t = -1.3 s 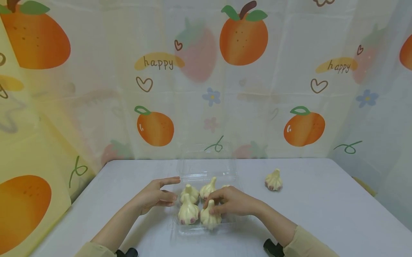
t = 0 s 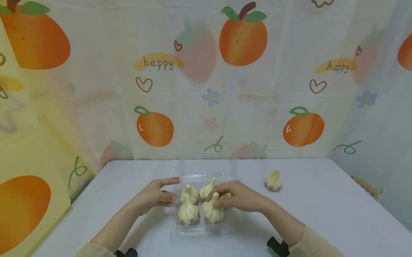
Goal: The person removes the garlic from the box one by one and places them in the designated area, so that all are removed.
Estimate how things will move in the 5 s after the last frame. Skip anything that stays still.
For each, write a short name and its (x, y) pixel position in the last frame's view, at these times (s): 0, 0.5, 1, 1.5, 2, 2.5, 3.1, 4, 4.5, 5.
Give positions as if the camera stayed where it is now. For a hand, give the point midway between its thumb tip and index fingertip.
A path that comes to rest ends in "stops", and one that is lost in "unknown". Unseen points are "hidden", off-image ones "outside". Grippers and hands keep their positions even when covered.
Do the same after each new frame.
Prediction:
white garlic bulb: (213, 211) (218, 202) (224, 193) (227, 190) (231, 187) (240, 182) (248, 176) (258, 162) (266, 158) (276, 156)
right hand: (206, 203) (212, 194) (219, 185) (222, 182) (228, 178) (237, 175) (244, 170) (255, 156) (263, 151) (275, 150)

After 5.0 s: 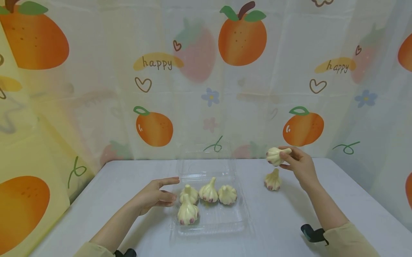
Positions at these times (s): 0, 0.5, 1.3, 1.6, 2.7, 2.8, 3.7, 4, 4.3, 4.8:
white garlic bulb: (276, 156) (283, 158) (290, 162) (293, 164) (294, 175) (294, 176) (294, 181) stops
right hand: (275, 150) (282, 151) (290, 155) (293, 157) (291, 167) (291, 168) (291, 173) stops

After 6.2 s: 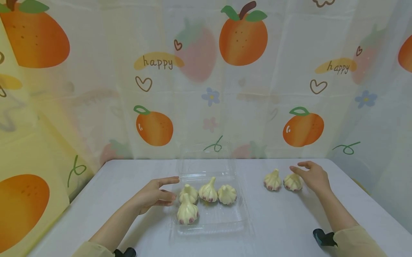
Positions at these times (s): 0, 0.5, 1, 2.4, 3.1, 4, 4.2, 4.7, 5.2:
right hand: (290, 165) (286, 155) (275, 154) (219, 167) (190, 183) (181, 199) (180, 201) (180, 207) (180, 213)

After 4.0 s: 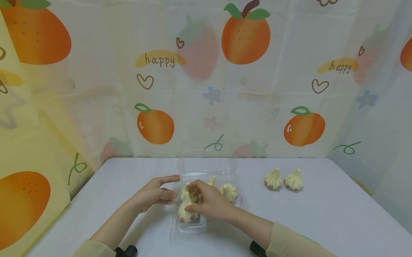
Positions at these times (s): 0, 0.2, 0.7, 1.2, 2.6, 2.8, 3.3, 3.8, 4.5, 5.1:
white garlic bulb: (187, 211) (187, 211) (187, 211) (187, 210) (189, 210) (189, 209) (192, 205) (198, 197) (209, 185) (221, 171)
right hand: (182, 197) (182, 199) (182, 206) (182, 212) (184, 210) (184, 210) (187, 206) (193, 198) (203, 186) (217, 172)

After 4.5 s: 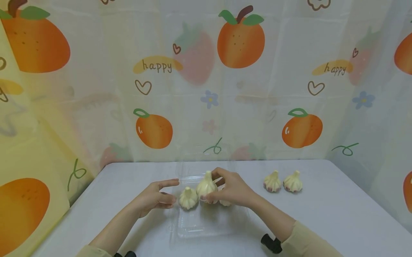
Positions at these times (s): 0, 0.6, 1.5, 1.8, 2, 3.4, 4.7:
white garlic bulb: (207, 188) (220, 173) (247, 161) (257, 158) (260, 156) (299, 155) (313, 164)
right hand: (202, 188) (215, 175) (242, 162) (253, 158) (256, 156) (295, 154) (309, 164)

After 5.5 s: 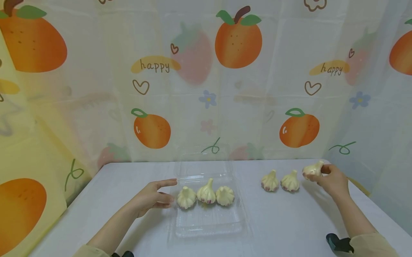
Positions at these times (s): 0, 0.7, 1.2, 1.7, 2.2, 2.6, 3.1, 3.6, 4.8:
white garlic bulb: (313, 171) (313, 178) (312, 180) (312, 182) (313, 182) (313, 182) (313, 182) stops
right hand: (309, 171) (310, 177) (309, 178) (309, 180) (309, 180) (309, 180) (308, 180) (309, 180) (319, 166)

